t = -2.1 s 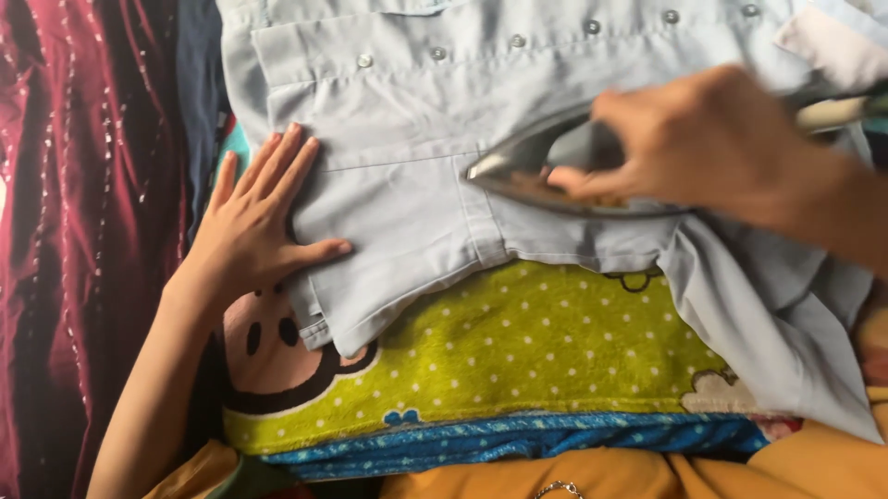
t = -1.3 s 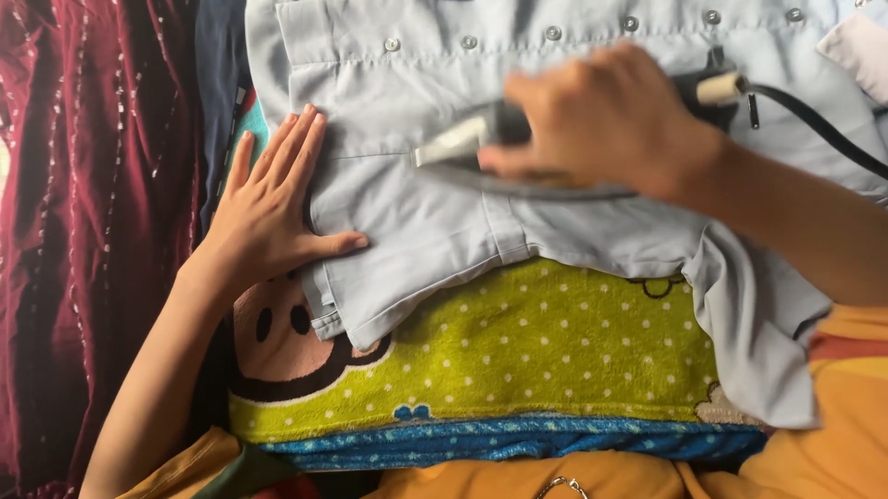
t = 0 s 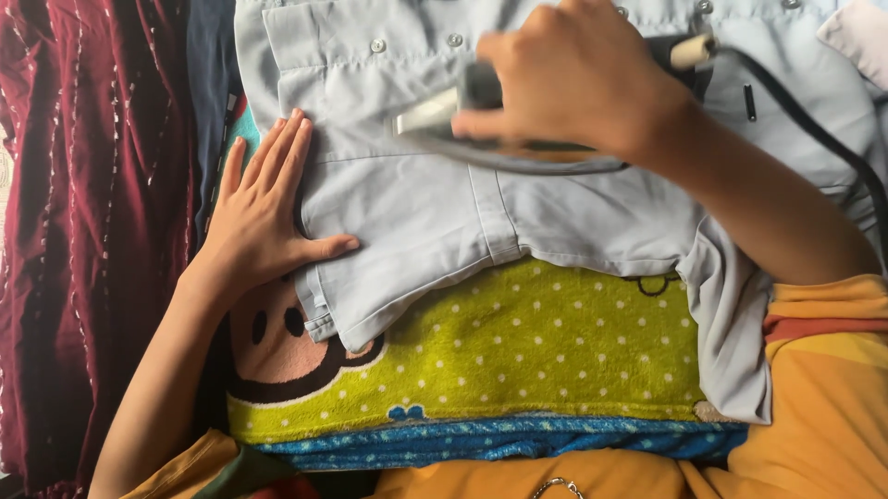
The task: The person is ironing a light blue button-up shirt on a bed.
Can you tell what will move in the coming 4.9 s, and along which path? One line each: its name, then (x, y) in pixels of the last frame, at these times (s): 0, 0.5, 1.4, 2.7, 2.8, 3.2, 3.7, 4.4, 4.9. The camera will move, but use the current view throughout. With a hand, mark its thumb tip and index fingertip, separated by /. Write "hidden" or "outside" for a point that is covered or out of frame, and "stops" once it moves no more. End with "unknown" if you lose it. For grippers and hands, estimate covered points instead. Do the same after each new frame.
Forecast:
dark gray and chrome clothes iron: (548, 114) (536, 110) (511, 137) (457, 112) (445, 110) (641, 129) (667, 182) (510, 112) (679, 118)
left hand: (358, 256)/(299, 123) (356, 254)/(298, 123) (354, 253)/(295, 121) (335, 239)/(266, 114) (335, 240)/(263, 115) (335, 238)/(319, 142) (333, 241)/(322, 144) (328, 244)/(296, 132) (329, 243)/(297, 131)
right hand: (460, 126)/(516, 73) (452, 113)/(510, 62) (436, 176)/(473, 115) (379, 122)/(422, 64) (364, 109)/(404, 46) (560, 129)/(626, 83) (600, 217)/(653, 164) (434, 113)/(487, 58) (603, 106)/(687, 61)

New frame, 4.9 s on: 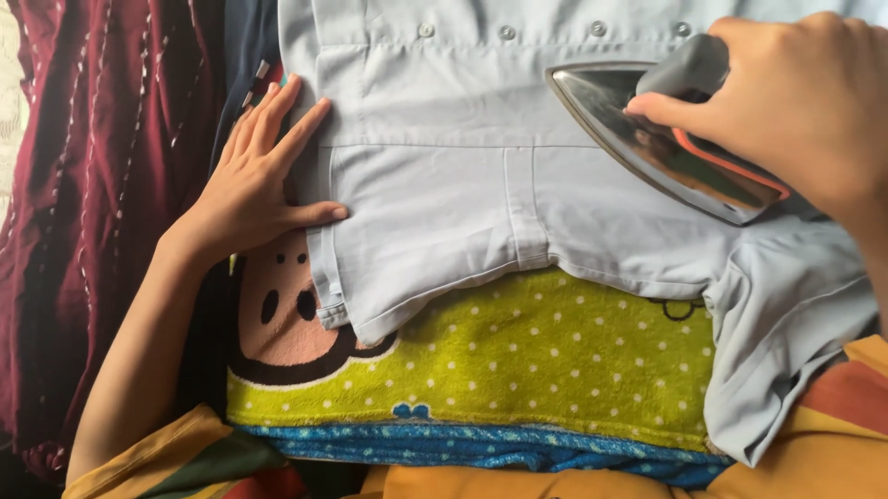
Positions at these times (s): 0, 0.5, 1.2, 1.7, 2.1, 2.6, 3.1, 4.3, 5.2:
dark gray and chrome clothes iron: (715, 132) (706, 133) (590, 116) (685, 197) (581, 128) (570, 159) (534, 174) (704, 183) (708, 175)
left hand: (344, 221)/(325, 104) (345, 97)/(295, 29) (341, 65)/(348, 4) (345, 75)/(344, 7) (328, 57)/(336, 14) (331, 49)/(315, 57) (323, 46)/(315, 42) (417, 140)/(426, 80) (455, 178)/(446, 85)
right hand: (638, 111)/(730, 75) (627, 104)/(715, 64) (511, 102)/(575, 62) (611, 219)/(663, 176) (501, 130)/(560, 80) (490, 177)/(540, 122) (458, 201)/(506, 150) (615, 168)/(706, 134) (618, 157)/(710, 123)

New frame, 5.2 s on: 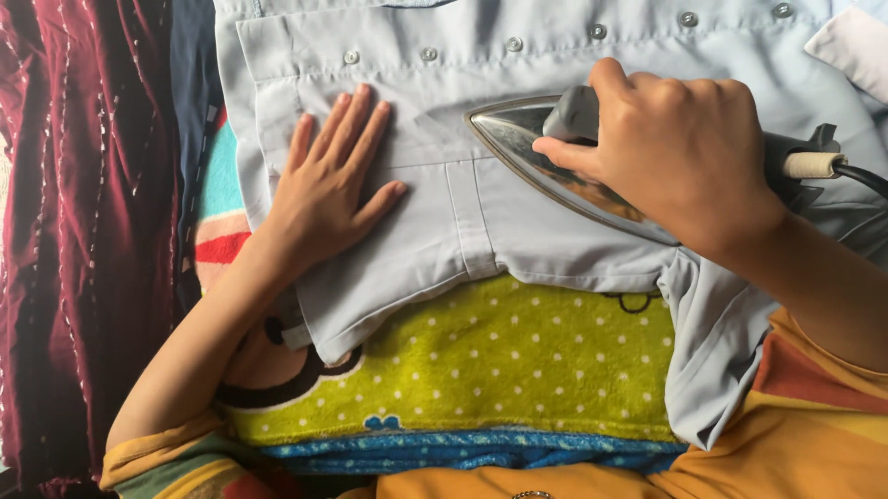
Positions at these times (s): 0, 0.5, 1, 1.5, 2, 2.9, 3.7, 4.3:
dark gray and chrome clothes iron: (631, 159) (633, 160) (630, 161) (600, 156) (539, 149) (660, 163) (541, 172) (586, 177)
left hand: (403, 188)/(382, 101) (402, 187)/(371, 94) (389, 187)/(349, 85) (346, 225)/(316, 82) (319, 229)/(280, 71) (317, 230)/(271, 67) (308, 226)/(272, 67) (306, 226)/(277, 70)
right hand: (547, 151)/(624, 110) (548, 151)/(627, 110) (547, 155)/(626, 109) (521, 184)/(582, 132) (467, 181)/(518, 124) (582, 182)/(635, 131) (468, 214)/(503, 150) (532, 223)/(572, 167)

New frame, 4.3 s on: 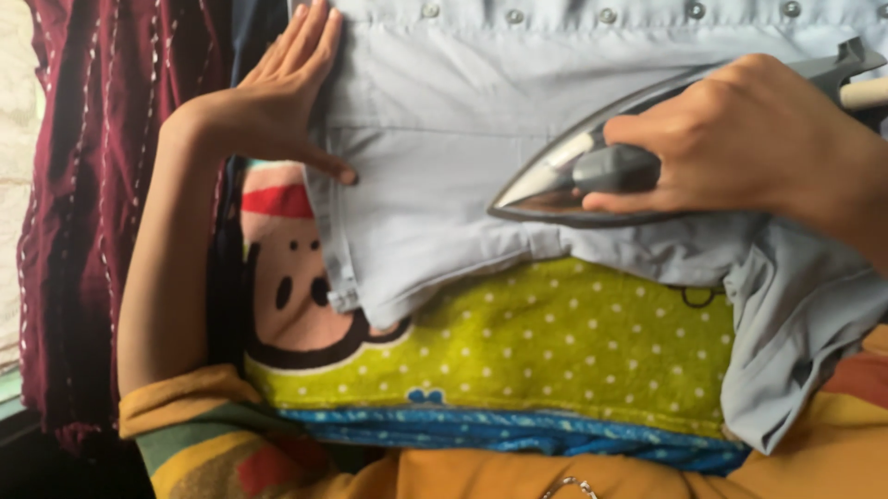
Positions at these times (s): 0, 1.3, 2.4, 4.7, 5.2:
dark gray and chrome clothes iron: (666, 159) (533, 85) (663, 118) (685, 117) (667, 90)
left hand: (346, 186)/(333, 11) (345, 186)/(329, 7) (340, 187)/(322, 9) (786, 153)/(760, 132) (699, 55)/(668, 52)
right hand: (597, 205)/(649, 147) (448, 79)/(515, 20) (576, 117)/(634, 60) (862, 358)/outside (825, 360)/(804, 297)

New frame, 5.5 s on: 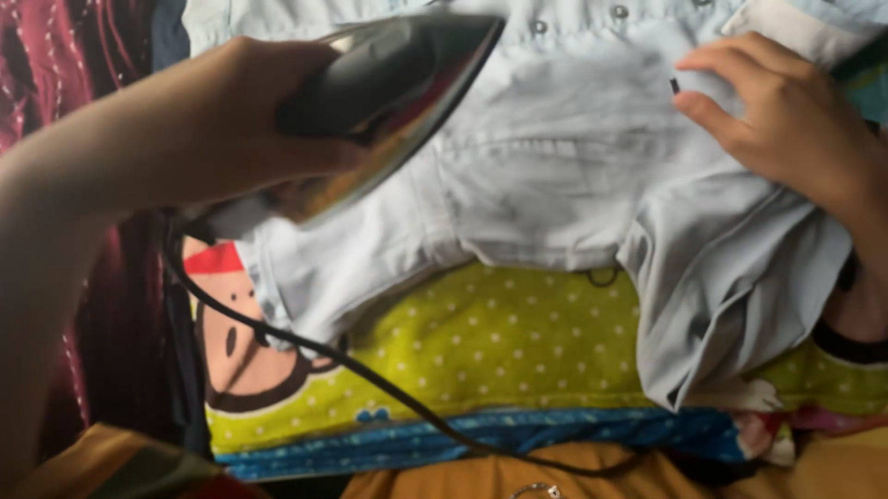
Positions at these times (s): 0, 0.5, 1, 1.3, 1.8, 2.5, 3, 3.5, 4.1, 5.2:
dark gray and chrome clothes iron: (354, 122) (387, 139) (505, 111) (415, 150) (519, 130) (411, 171) (477, 159) (419, 144) (415, 160) (395, 180)
left hand: (354, 156)/(351, 111) (383, 167)/(382, 141) (514, 118)/(501, 93) (423, 163)/(409, 143) (509, 139)/(501, 125) (414, 187)/(417, 159) (470, 168)/(471, 150) (425, 139)/(414, 117) (420, 160)/(407, 140) (403, 201)/(395, 181)
right hand: (679, 112)/(687, 71) (658, 81)/(673, 18) (677, 64)/(674, 20) (684, 64)/(676, 26) (687, 61)/(683, 27) (731, 71)/(715, 41) (734, 74)/(720, 40) (731, 76)/(717, 42) (730, 79)/(721, 48) (729, 80)/(716, 51)

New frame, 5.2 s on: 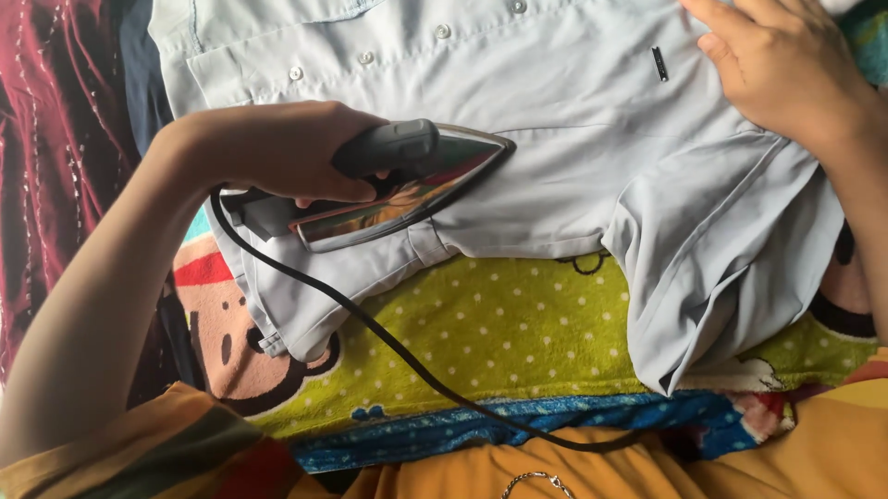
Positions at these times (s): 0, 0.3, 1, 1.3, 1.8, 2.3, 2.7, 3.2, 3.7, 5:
dark gray and chrome clothes iron: (372, 180) (445, 151) (402, 174) (497, 144) (418, 173) (430, 138) (471, 113) (403, 162) (503, 86) (441, 140)
left hand: (382, 201)/(373, 181) (444, 167)/(453, 148) (404, 191)/(417, 163) (498, 163)/(508, 137) (420, 198)/(426, 162) (452, 136)/(414, 96) (494, 110)/(455, 70) (419, 167)/(383, 134) (530, 76)/(496, 44) (466, 140)/(426, 104)
right hand: (717, 42)/(700, 12) (715, 41)/(700, 9) (719, 43)/(704, 11) (718, 38)/(703, 8) (722, 40)/(704, 8) (720, 37)/(708, 4) (720, 39)/(706, 5) (723, 36)/(708, 3) (719, 36)/outside (731, 29)/outside

